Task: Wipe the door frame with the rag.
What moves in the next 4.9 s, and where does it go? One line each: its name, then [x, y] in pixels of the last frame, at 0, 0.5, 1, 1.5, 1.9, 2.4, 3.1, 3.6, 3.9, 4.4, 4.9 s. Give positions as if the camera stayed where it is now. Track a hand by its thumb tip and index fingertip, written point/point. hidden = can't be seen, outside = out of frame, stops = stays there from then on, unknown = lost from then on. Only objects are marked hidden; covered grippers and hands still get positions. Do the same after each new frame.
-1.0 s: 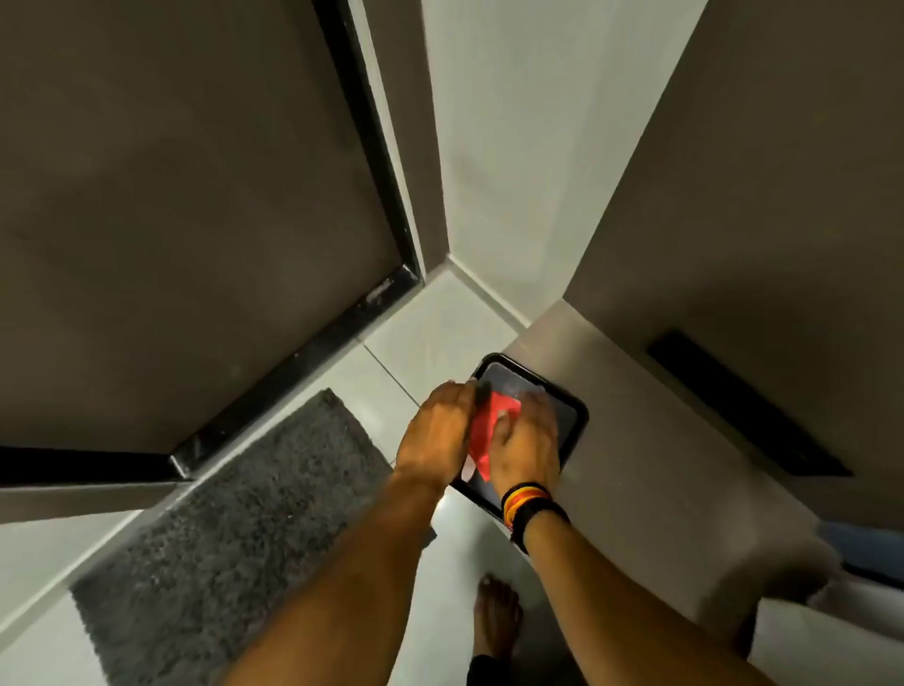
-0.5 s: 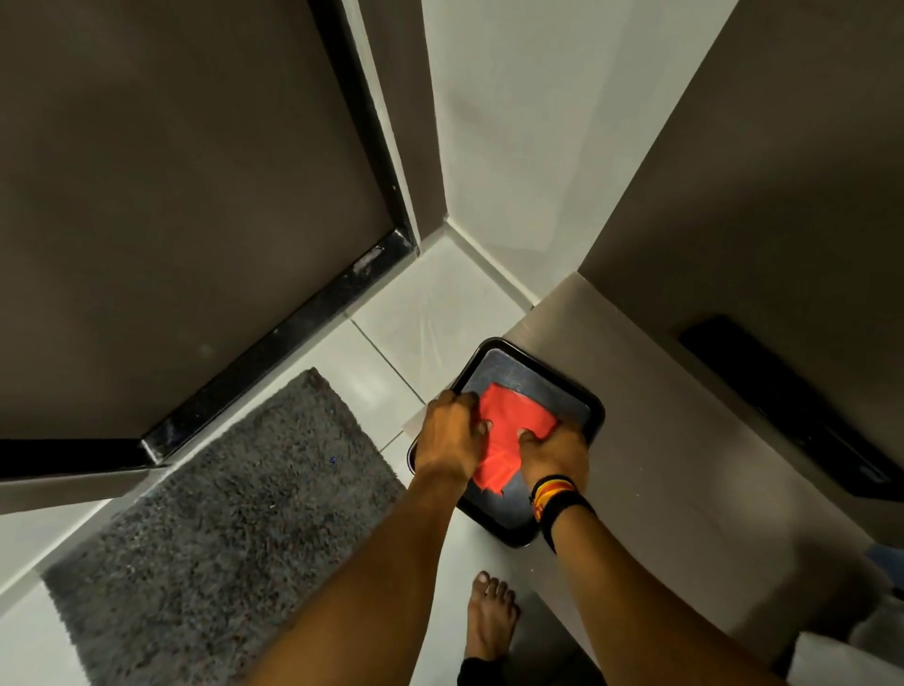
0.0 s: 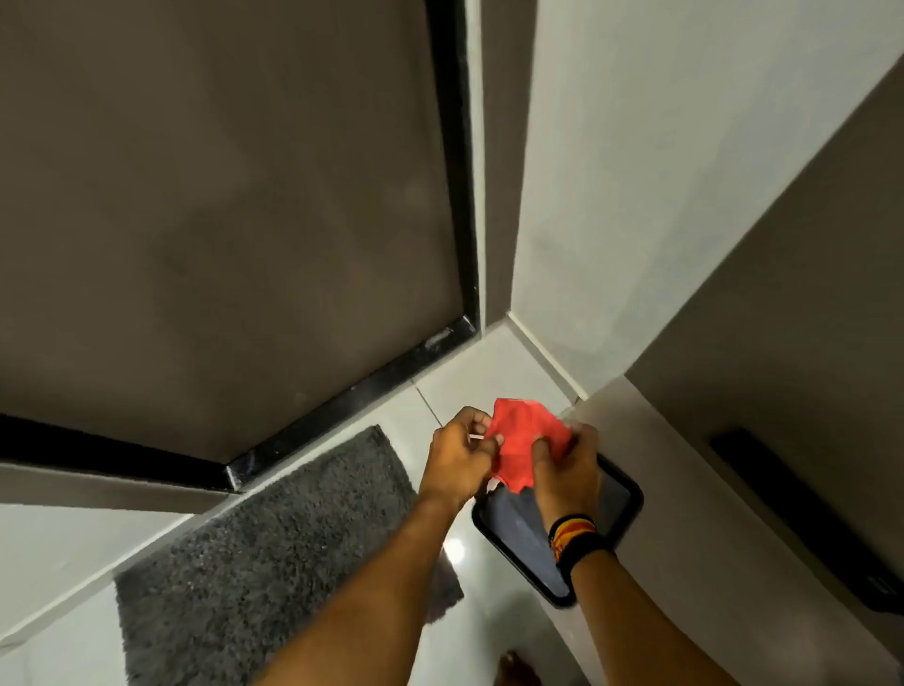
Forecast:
red rag: [524, 441] outside hidden hidden hidden hidden hidden hidden hidden hidden hidden
left hand: [494, 439]/[494, 434] outside unknown
right hand: [539, 441]/[555, 433] outside unknown

